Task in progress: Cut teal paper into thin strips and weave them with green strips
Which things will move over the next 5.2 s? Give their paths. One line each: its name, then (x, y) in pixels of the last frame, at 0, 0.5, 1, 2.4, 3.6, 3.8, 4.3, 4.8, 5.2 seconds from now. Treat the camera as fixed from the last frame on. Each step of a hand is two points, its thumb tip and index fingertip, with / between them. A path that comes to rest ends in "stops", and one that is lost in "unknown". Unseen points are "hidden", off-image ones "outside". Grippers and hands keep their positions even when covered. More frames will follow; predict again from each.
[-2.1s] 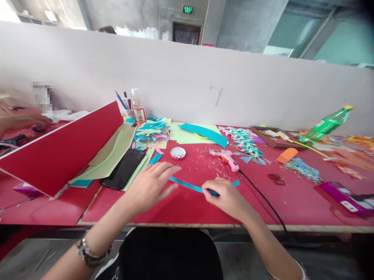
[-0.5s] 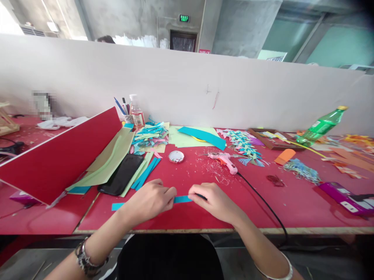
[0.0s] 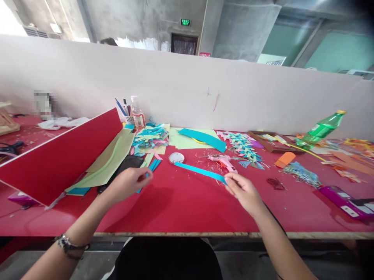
teal paper strip: (202, 171) (178, 187) (172, 199) (180, 197) (178, 197) (169, 197) (167, 197) (169, 192) (169, 189)
left hand: (151, 178)/(150, 181) (176, 154)/(181, 162) (179, 163)/(178, 176) (180, 162)/(180, 172) (176, 158)/(178, 167) (177, 160)/(179, 170) (175, 159)/(175, 170) (177, 160)/(177, 172) (178, 161)/(178, 174)
right hand: (225, 178)/(224, 183) (190, 192)/(189, 200) (181, 150)/(185, 156) (182, 158)/(183, 168) (180, 158)/(184, 168) (184, 155)/(186, 165) (177, 161)/(181, 170) (177, 161)/(181, 170) (179, 158)/(181, 169)

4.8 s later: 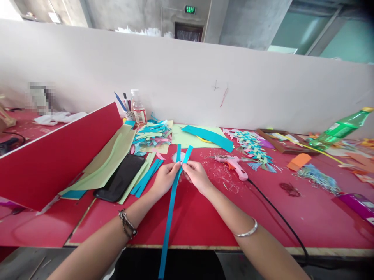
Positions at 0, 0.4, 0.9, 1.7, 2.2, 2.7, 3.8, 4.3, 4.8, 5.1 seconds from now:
teal paper strip: (172, 198) (173, 194) (173, 190) (174, 189) (176, 184) (179, 179) (176, 175) (177, 173) (180, 170) (181, 163)

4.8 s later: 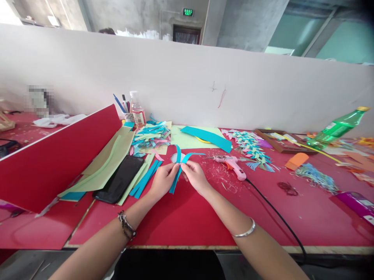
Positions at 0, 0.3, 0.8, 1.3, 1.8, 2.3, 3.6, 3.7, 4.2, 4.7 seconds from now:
teal paper strip: (178, 170) (179, 163) (177, 160) (174, 156) (175, 152) (178, 150) (171, 149) (177, 151) (180, 154) (179, 154)
teal paper strip: hidden hidden hidden hidden hidden hidden (209, 136) (224, 132) (196, 106) hidden
left hand: (180, 165)/(177, 177) (181, 164)/(180, 177) (179, 163)/(179, 178) (177, 162)/(179, 178) (177, 163)/(177, 179) (179, 164)/(181, 176) (177, 164)/(178, 178) (180, 168)/(179, 180) stops
right hand: (181, 163)/(183, 171) (185, 160)/(187, 170) (183, 162)/(186, 171) (182, 163)/(186, 172) (180, 166)/(181, 175) (181, 166)/(181, 173) (211, 143)/(216, 151) (232, 122)/(237, 130) (207, 104)/(205, 110) unknown

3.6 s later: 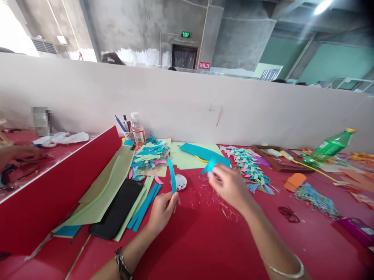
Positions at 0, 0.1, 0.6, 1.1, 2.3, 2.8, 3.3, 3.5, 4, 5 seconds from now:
teal paper strip: (172, 176) (178, 177) (181, 179) (180, 180) (192, 212) (187, 227) (185, 223) (186, 224) stops
teal paper strip: (209, 166) (224, 161) (196, 131) hidden (218, 161) stops
left hand: (178, 194)/(179, 207) (182, 197)/(180, 210) (183, 202)/(178, 213) (182, 199)/(181, 210) (174, 223)/(171, 241) (175, 232)/(172, 241) (176, 221)/(176, 234) (179, 223)/(177, 233) (179, 226)/(179, 236) (172, 226)/(173, 235)
right hand: (212, 174)/(217, 183) (231, 153)/(236, 161) (207, 130)/(205, 136) unknown

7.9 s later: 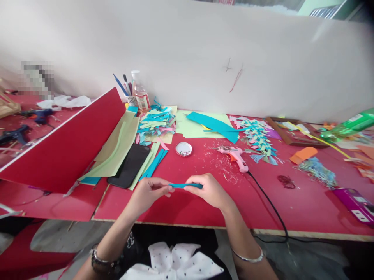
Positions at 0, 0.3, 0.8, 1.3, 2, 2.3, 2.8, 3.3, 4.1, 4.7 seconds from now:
teal paper strip: (183, 185) (184, 183) (185, 178) (189, 178) (187, 178) (185, 178) (186, 177) (186, 177) (185, 177) (190, 169)
light green paper strip: hidden hidden hidden hidden hidden hidden hidden hidden (153, 147) (180, 174)
left hand: (172, 187)/(173, 191) (168, 183)/(168, 188) (166, 180)/(166, 186) (167, 179)/(167, 184) (165, 180)/(166, 184) (164, 182)/(164, 187) (148, 175)/(144, 165) (142, 164)/(132, 152) (156, 162)/(156, 160) (185, 159)/(186, 164)
right hand: (186, 187)/(186, 191) (195, 182)/(198, 189) (206, 177)/(206, 184) (213, 175)/(210, 182) (211, 174)/(213, 185) (208, 174)/(210, 185) (208, 177)/(210, 184) (208, 178)/(208, 184) (208, 178)/(207, 184) (205, 165)/(204, 166)

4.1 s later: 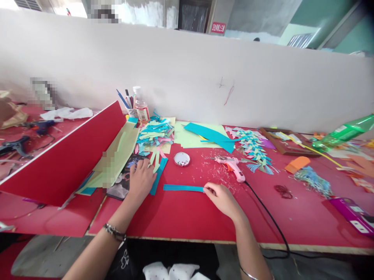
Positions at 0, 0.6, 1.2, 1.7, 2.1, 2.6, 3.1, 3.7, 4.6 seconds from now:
teal paper strip: (183, 188) (188, 180) (193, 172) (182, 179) (187, 181) (187, 177) (189, 170) (195, 172) (198, 159)
light green paper strip: (153, 158) (178, 185) (180, 161) (176, 166) (182, 165) (181, 166) (181, 161) (177, 161) (176, 164)
left hand: (155, 172)/(155, 170) (183, 169)/(184, 175) (178, 160)/(180, 164) (183, 165)/(183, 166) (188, 173)/(186, 172) (187, 172)/(187, 172) (183, 165)/(180, 170) (178, 160)/(180, 165) (177, 160)/(179, 163)
right hand: (206, 189)/(206, 195) (203, 175)/(202, 177) (200, 157)/(201, 158) (192, 162)/(189, 163) (193, 160)/(192, 160) (186, 167)/(183, 163) (190, 165)/(189, 164) (197, 164)/(195, 162) (209, 158)/(207, 162)

